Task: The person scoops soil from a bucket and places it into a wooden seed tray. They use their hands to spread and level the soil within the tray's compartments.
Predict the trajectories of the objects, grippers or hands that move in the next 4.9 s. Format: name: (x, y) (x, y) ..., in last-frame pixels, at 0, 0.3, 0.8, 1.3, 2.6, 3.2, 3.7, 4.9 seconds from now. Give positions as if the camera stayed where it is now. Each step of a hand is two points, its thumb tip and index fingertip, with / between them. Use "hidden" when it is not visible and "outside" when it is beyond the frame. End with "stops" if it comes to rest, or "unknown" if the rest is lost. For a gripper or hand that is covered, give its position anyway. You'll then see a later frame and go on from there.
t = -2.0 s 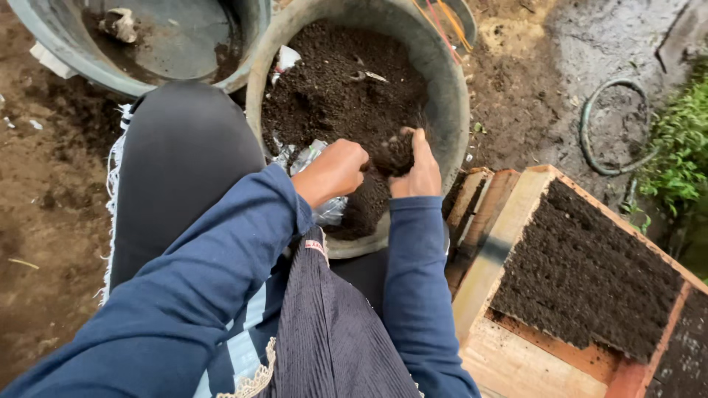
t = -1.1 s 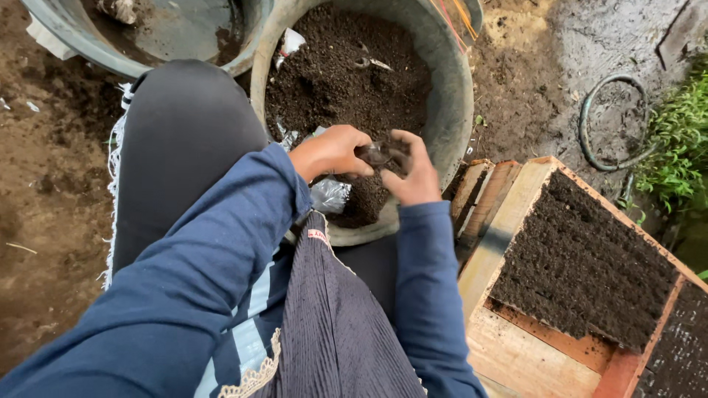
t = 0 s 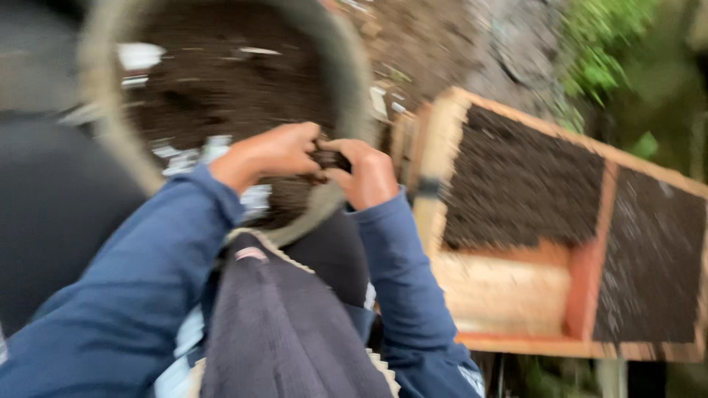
small plastic seedling bag: (330, 159) (490, 192) (513, 246) hidden hidden hidden hidden hidden
small plastic seedling bag: hidden hidden hidden hidden (269, 176) (270, 163) (252, 146) (284, 147)
left hand: (316, 174)/(315, 152) (433, 195)/(446, 177) (507, 261)/(512, 255) (515, 257)/(511, 253) (267, 160)/(262, 158) (267, 151)/(271, 138) (236, 147)/(238, 159) (282, 163)/(287, 137)
right hand: (325, 175)/(322, 145) (481, 202)/(502, 182) (524, 240)/(528, 237) (529, 216)/(547, 212) (280, 163)/(285, 151) (269, 170)/(278, 166) (265, 146)/(270, 127) (303, 158)/(290, 142)

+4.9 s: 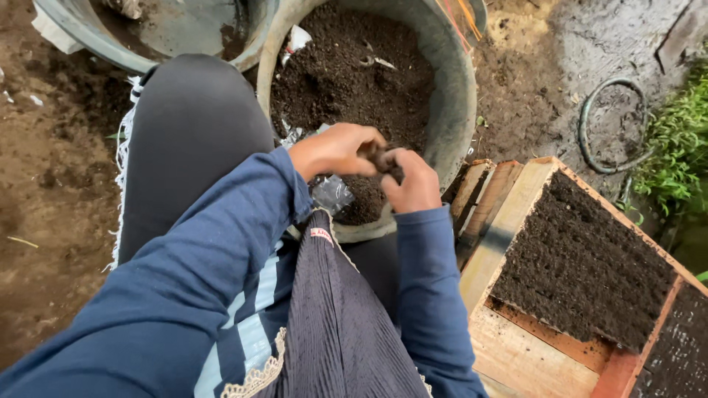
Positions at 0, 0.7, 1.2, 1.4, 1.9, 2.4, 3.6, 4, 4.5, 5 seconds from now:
small plastic seedling bag: (377, 158) (378, 165) (395, 175) (431, 204) (585, 346) (561, 330) hidden hidden hidden hidden
small plastic seedling bag: hidden hidden hidden hidden hidden hidden (349, 186) (358, 181) (347, 179) (349, 169)
left hand: (373, 172)/(383, 150) (383, 187)/(386, 162) (393, 194)/(401, 174) (413, 208)/(414, 180) (545, 338)/(544, 330) (537, 352)/(540, 347) (349, 184)/(347, 170) (361, 176)/(358, 174) (342, 170)/(333, 173) (344, 156)/(344, 167)
right hand: (389, 173)/(384, 156) (450, 118)/(436, 145) (380, 199)/(399, 152) (424, 208)/(437, 189) (581, 346)/(596, 343) (562, 335)/(576, 327) (364, 180)/(362, 175) (362, 176)/(367, 168) (335, 194)/(348, 190) (345, 168)/(352, 159)

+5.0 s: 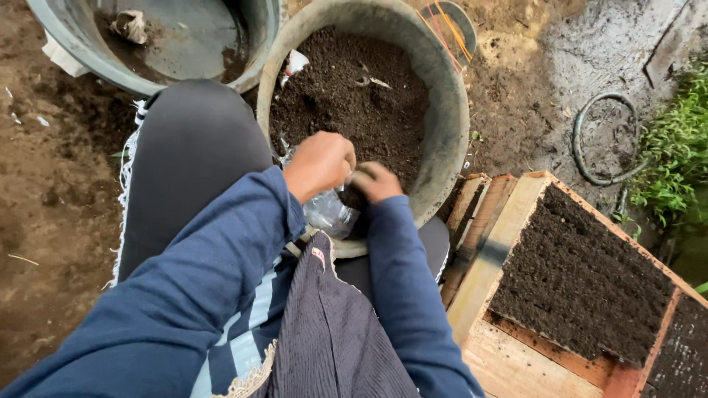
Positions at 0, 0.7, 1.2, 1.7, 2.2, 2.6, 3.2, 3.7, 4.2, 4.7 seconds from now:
small plastic seedling bag: (350, 175) (369, 171) (367, 170) (367, 175) (402, 198) (553, 286) (558, 342) hidden hidden hidden
left hand: (345, 162)/(345, 173) (361, 178)/(359, 179) (369, 192)/(364, 178) (376, 197)/(376, 165) (386, 200)/(392, 190) (467, 248)/(477, 232) (568, 358)/(564, 361) (557, 336)/(552, 337) (334, 201)/(342, 168) (340, 199)/(336, 188)
right hand: (346, 174)/(353, 166) (381, 171)/(369, 165) (386, 182)/(388, 147) (437, 134)/(422, 155) (386, 207)/(395, 187) (536, 289)/(558, 277) (552, 347)/(564, 346) (603, 307)/(615, 314) (385, 147)/(392, 136) (349, 197)/(354, 189)

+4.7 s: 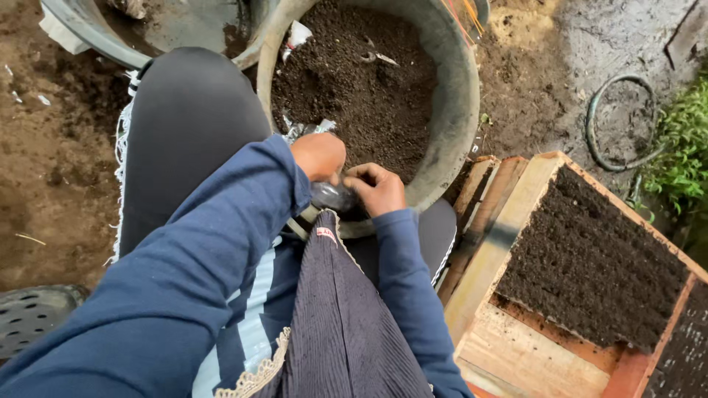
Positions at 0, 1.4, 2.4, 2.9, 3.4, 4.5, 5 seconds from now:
small plastic seedling bag: (337, 186) (346, 161) (375, 151) (370, 150) (379, 151) (564, 343) hidden
left hand: (335, 182)/(330, 172) (343, 139)/(342, 151) (367, 151)/(374, 138) (377, 173)/(376, 148) (378, 173)/(382, 151) (549, 346)/(556, 343) (526, 266)/(528, 260)
right hand: (344, 180)/(349, 172) (351, 159)/(355, 149) (391, 170)/(386, 157) (388, 135)/(390, 146) (395, 126)/(388, 129) (584, 331)/(585, 331) (600, 278)/(620, 273)

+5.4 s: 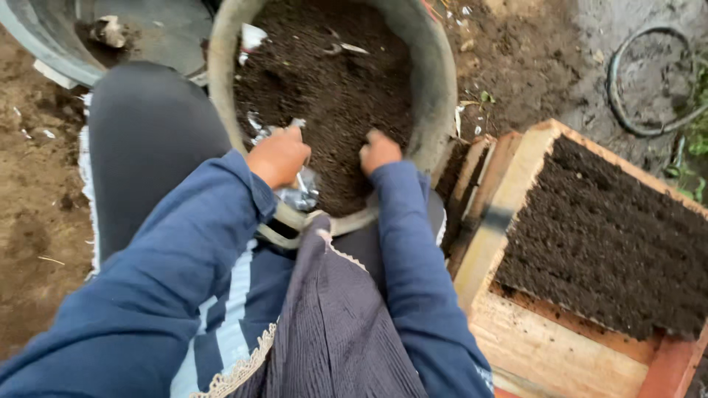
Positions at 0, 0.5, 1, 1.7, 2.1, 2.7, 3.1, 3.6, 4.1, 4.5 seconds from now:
small plastic seedling bag: hidden (326, 174) (327, 176) (312, 150) (316, 147) (346, 147) (352, 151) (342, 144) (349, 151) (381, 165)
left hand: (297, 173)/(301, 161) (322, 173)/(313, 166) (324, 173)/(313, 165) (312, 158)/(302, 153) (306, 134)/(305, 142) (336, 157)/(330, 161) (338, 143)/(356, 136) (349, 166)/(348, 130) (354, 174)/(357, 149) (369, 175)/(371, 157)
right hand: (364, 148)/(366, 136) (336, 166)/(334, 165) (333, 165)/(337, 159) (303, 178)/(314, 170) (321, 158)/(330, 148) (375, 105)/(360, 112) (363, 164)/(356, 156) (340, 173)/(350, 167) (374, 92)/(371, 125) (369, 178)/(377, 148)

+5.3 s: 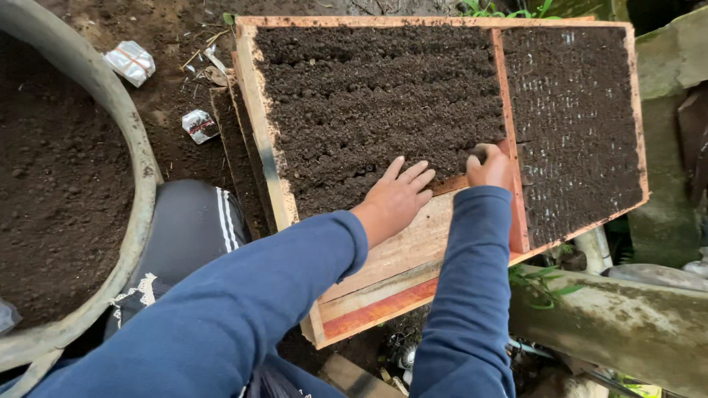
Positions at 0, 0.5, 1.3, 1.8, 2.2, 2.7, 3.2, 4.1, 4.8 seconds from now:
small plastic seedling bag: hidden hidden (68, 252) (45, 231) (24, 215) (16, 241) (75, 203) (15, 201) (65, 197)
left hand: (413, 207)/(428, 193) (359, 171)/(352, 156) (63, 242)/(45, 231) (33, 219)/(26, 213) (6, 209)/(1, 184) outside/(5, 237) (72, 217)/(75, 205) (40, 205)/(27, 209) (94, 215)/(84, 183)
right hand: (470, 155)/(475, 147) (429, 123)/(451, 103) (48, 249)/(46, 239) (37, 212)/(45, 194) (31, 227)/(52, 216) (83, 190)/(93, 152) (50, 126)/(43, 121) (116, 190)/(109, 153) outside

